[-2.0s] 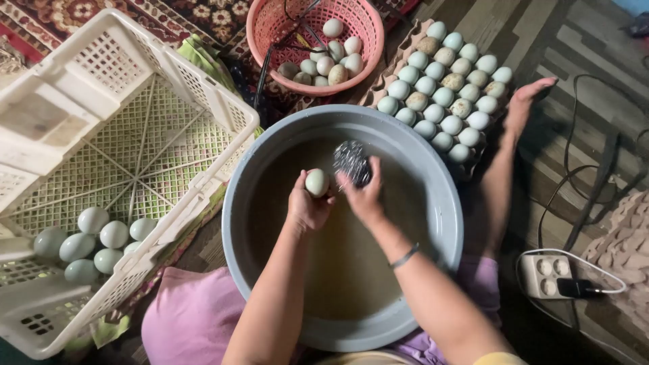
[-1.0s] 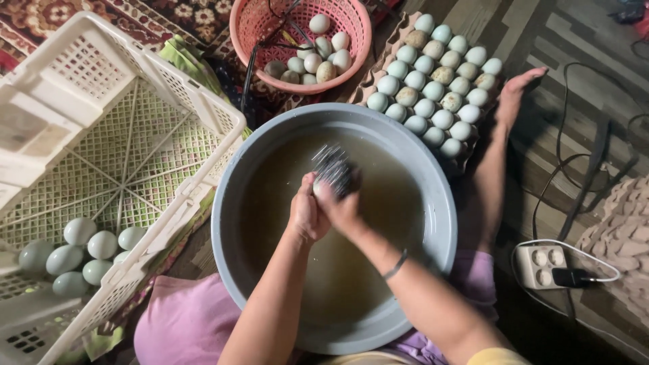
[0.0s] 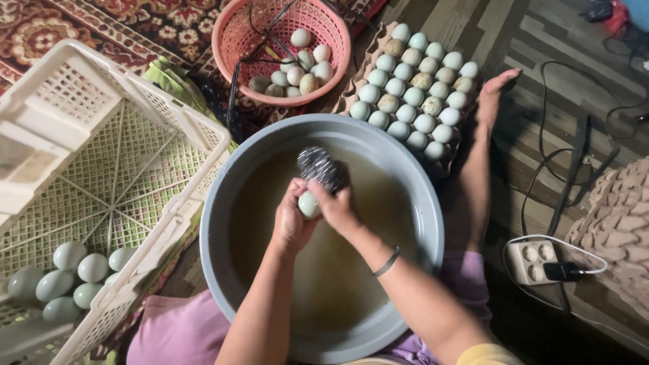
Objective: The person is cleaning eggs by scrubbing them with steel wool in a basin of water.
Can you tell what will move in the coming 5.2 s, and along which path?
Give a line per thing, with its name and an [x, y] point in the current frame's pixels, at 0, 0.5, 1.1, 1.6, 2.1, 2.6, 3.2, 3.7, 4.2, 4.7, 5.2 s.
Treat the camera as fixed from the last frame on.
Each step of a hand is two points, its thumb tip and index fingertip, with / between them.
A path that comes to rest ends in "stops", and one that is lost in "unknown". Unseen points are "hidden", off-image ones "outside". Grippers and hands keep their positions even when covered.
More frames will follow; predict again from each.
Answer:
steel wool scrubber: [319, 168] [334, 159] [322, 166] [311, 189] [322, 172] [331, 165] [316, 186] [329, 166] [320, 172] [335, 162] [311, 194]
left hand: [303, 188]/[305, 191] [294, 177]/[306, 184] [300, 180]/[315, 184] [295, 184]/[311, 189] [304, 185]/[309, 192] [314, 188]/[317, 197] [294, 178]/[308, 183] [305, 185]/[316, 191] [307, 185]/[315, 187] [296, 178]/[320, 191] [292, 184]/[310, 186]
right hand: [314, 176]/[322, 170] [319, 172]/[344, 154] [307, 192]/[324, 178] [298, 205]/[319, 184] [301, 173]/[321, 183] [322, 173]/[331, 164] [301, 204]/[325, 186] [319, 173]/[331, 165] [315, 182]/[327, 171] [322, 172]/[343, 156] [295, 212]/[317, 185]

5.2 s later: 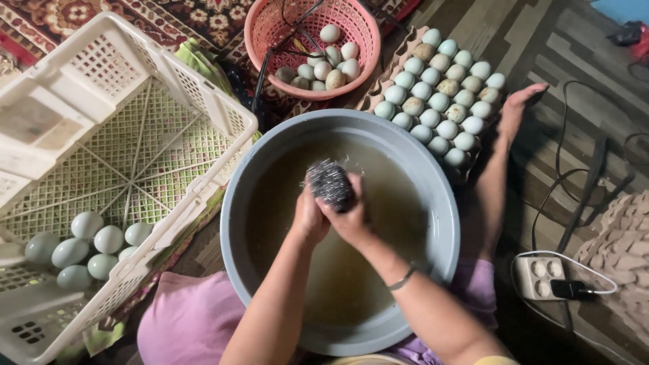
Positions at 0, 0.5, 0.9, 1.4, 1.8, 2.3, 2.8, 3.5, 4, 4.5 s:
steel wool scrubber: [331, 185] [349, 161] [341, 177] [351, 161] [345, 165] [353, 175] [344, 168] [339, 172] [354, 168] [336, 180]
left hand: [311, 174]/[328, 178] [316, 175]/[331, 179] [318, 175]/[332, 179] [325, 177]/[335, 181] [319, 173]/[336, 182] [315, 172]/[334, 168] [325, 178]/[331, 185] [323, 178]/[330, 180] [312, 173]/[327, 174] [315, 173]/[332, 178]
right hand: [313, 201]/[337, 177] [340, 164]/[346, 167] [330, 189]/[346, 175] [343, 166]/[355, 159] [336, 173]/[341, 168] [348, 188]/[357, 162] [336, 171]/[346, 164] [334, 181]/[345, 169] [340, 174]/[357, 167] [320, 194]/[341, 178]

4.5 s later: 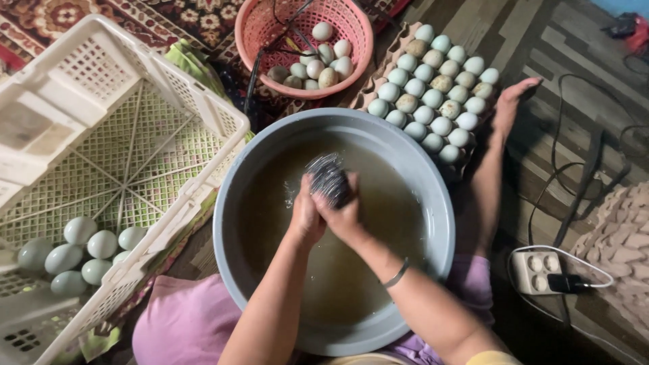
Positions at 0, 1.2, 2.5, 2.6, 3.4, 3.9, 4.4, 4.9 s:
steel wool scrubber: [329, 179] [341, 164] [353, 158] [346, 160] [342, 165] [351, 162] [331, 174] [339, 168]
right hand: [313, 194]/[334, 178] [336, 180]/[357, 155] [337, 164]/[358, 154] [335, 172]/[360, 151] [328, 168]/[340, 164] [334, 165]/[357, 155] [319, 183]/[334, 176] [330, 173]/[344, 163]

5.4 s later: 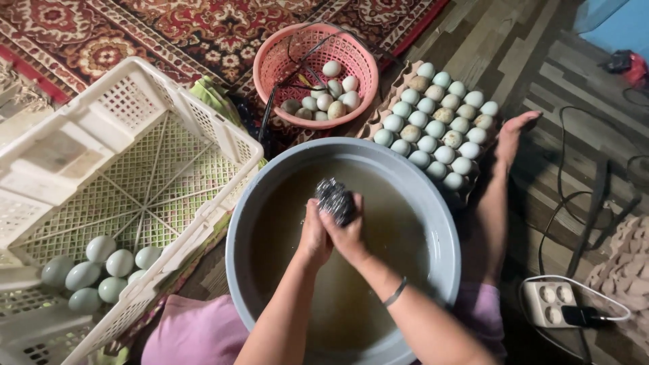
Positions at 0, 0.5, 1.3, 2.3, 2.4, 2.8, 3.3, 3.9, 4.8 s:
steel wool scrubber: [336, 202] [353, 190] [345, 188] [335, 198] [346, 189] [353, 186] hidden hidden [366, 208]
pale blue-green egg: [335, 216] [336, 216] [331, 217] [331, 217] [330, 217] [334, 216] hidden hidden [149, 221]
left hand: [316, 198]/[328, 206] [329, 201]/[337, 208] [329, 201]/[334, 208] [323, 196]/[338, 202] [325, 199]/[337, 208] [326, 198]/[336, 206] [344, 245]/[340, 234] [330, 210]/[332, 184] [162, 227]/[151, 219]
right hand: [321, 212]/[340, 202] [337, 194]/[354, 190] [337, 197]/[352, 187] [326, 209]/[342, 196] [337, 196]/[352, 189] [342, 192]/[360, 184] [381, 224]/[385, 194] [362, 198]/[382, 186] [369, 228]/[379, 194]

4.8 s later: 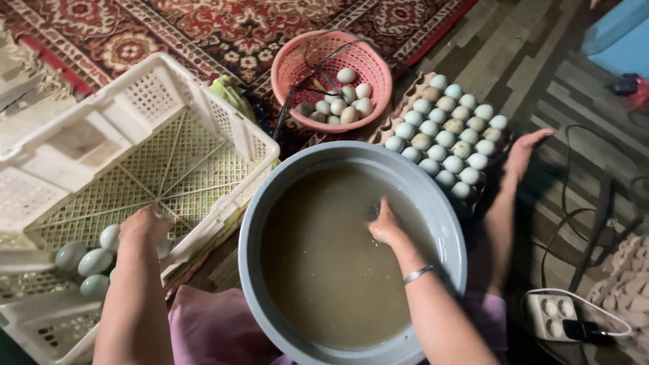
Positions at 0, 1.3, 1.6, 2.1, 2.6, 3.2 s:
steel wool scrubber: [373, 211] [355, 207] [360, 208] [359, 198] [358, 188] [362, 181]
pale blue-green egg: hidden hidden hidden [337, 219] [329, 206] [348, 211]
left hand: [171, 221]/[161, 213] [308, 311]/[305, 304] [300, 321]/[297, 315] [335, 201]/[341, 205] [320, 195]/[333, 200] [339, 197]/[347, 200]
right hand: [376, 230]/[387, 198] [346, 223]/[366, 192] [353, 224]/[368, 194] [374, 197]/[386, 196] [351, 196]/[364, 190] [353, 186]/[368, 179]

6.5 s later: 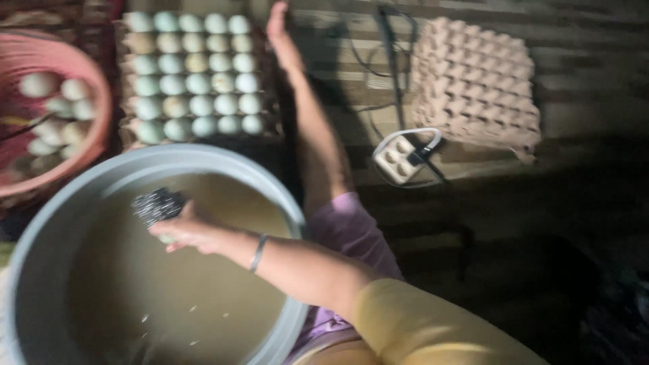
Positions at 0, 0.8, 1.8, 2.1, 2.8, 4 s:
steel wool scrubber: [159, 206] [160, 230] [145, 243] [146, 244] [137, 244] [158, 221]
pale blue-green egg: [166, 237] [178, 259] hidden hidden [148, 270] [149, 266]
right hand: [146, 233]/[159, 223] [148, 247]/[162, 233] [127, 258]/[153, 231] [137, 258]/[152, 232] [134, 263]/[145, 236] [170, 245]/[159, 229]

